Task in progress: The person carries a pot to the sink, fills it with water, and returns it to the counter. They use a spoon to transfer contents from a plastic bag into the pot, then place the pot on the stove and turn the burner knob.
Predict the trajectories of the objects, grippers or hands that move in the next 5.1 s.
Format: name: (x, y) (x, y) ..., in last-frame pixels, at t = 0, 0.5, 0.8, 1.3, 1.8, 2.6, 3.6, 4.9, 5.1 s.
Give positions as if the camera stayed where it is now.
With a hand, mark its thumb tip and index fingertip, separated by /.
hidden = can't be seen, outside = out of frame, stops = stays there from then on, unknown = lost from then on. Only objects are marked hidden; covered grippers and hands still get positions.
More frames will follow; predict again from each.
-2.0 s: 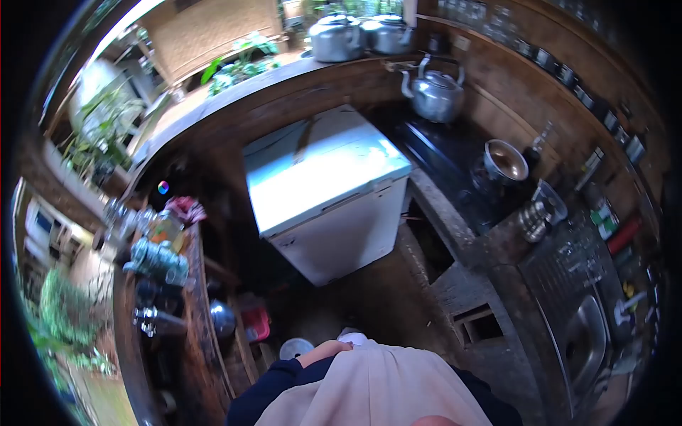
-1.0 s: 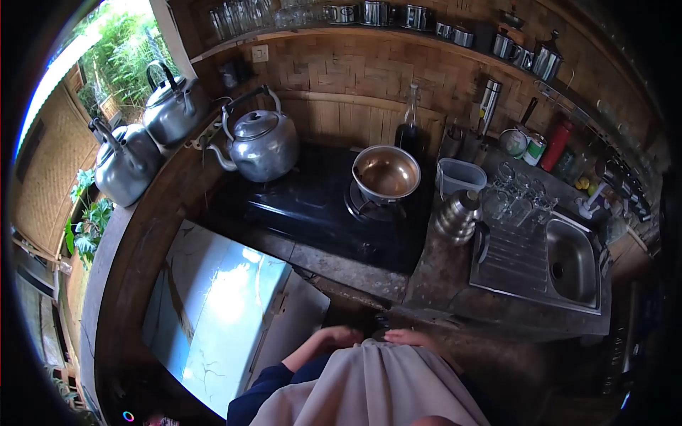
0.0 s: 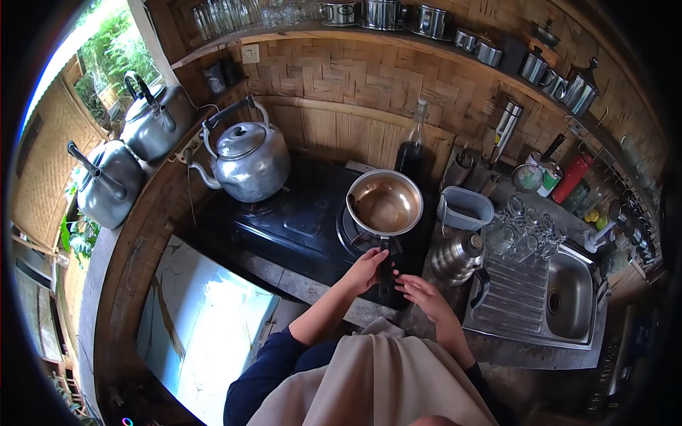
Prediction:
steel saucepan with black handle: (385, 203) (374, 199) (381, 247) (406, 274) (444, 315) (505, 415) (581, 374) (577, 287) (577, 286)
left hand: (385, 251)/(388, 253) (347, 257)/(351, 257) (307, 289)/(321, 284) (321, 297)/(340, 288) (375, 302)/(391, 302) (477, 406)/(477, 406) (575, 356)/(575, 358) (582, 298)/(575, 291) (581, 297)/(575, 291)
right hand: (406, 286)/(400, 277) (423, 253)/(422, 242) (438, 246)/(424, 233) (448, 279)/(446, 260) (481, 336)/(484, 318) outside/(529, 423) (590, 390)/(589, 381) (604, 247)/(607, 237) (604, 248)/(606, 238)

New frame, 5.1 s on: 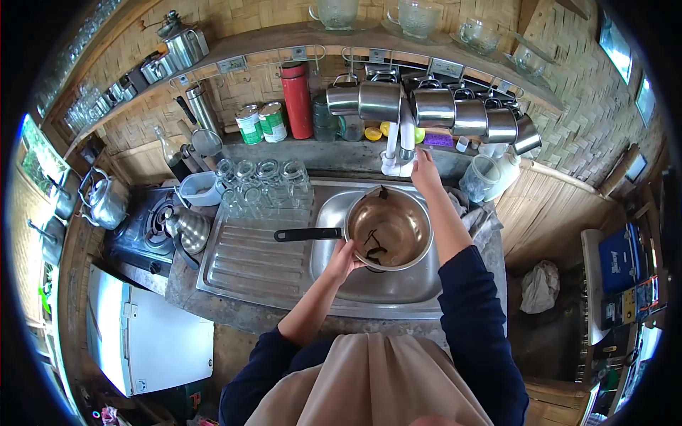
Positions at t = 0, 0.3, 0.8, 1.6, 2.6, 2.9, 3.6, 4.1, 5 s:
steel saucepan with black handle: (389, 228) (389, 225) (391, 224) (391, 228) (391, 228) (391, 224) (390, 244) (397, 240) (395, 222)
left hand: (356, 242)/(357, 235) (357, 236)/(360, 232) (361, 236)/(362, 231) (359, 240)/(360, 234) (358, 241)/(360, 235) (358, 237)/(360, 231) (356, 257)/(358, 249) (367, 250)/(368, 244) (366, 232)/(365, 226)
right hand: (416, 162)/(418, 146) (419, 169)/(419, 152) (420, 176)/(419, 160) (425, 175)/(421, 177) (414, 174)/(412, 171) (419, 183)/(416, 182) (425, 245)/(424, 234) (434, 244)/(429, 236) (428, 233)/(419, 227)

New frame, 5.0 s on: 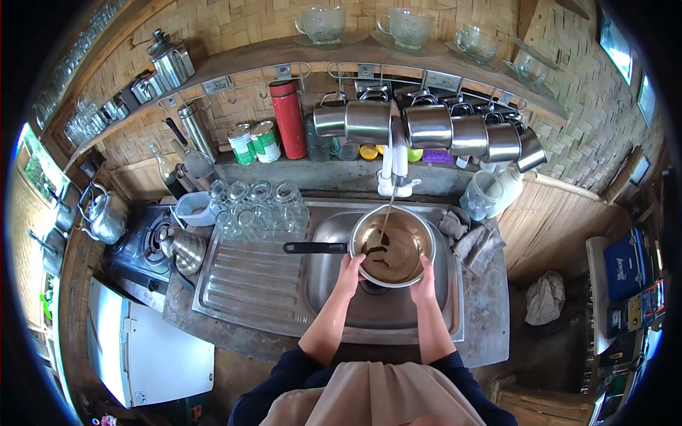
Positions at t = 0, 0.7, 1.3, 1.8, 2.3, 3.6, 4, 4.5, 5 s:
left hand: (362, 256)/(361, 249) (353, 254)/(351, 249) (347, 253)/(346, 249) (348, 251)/(348, 247) (350, 250)/(351, 245) stops

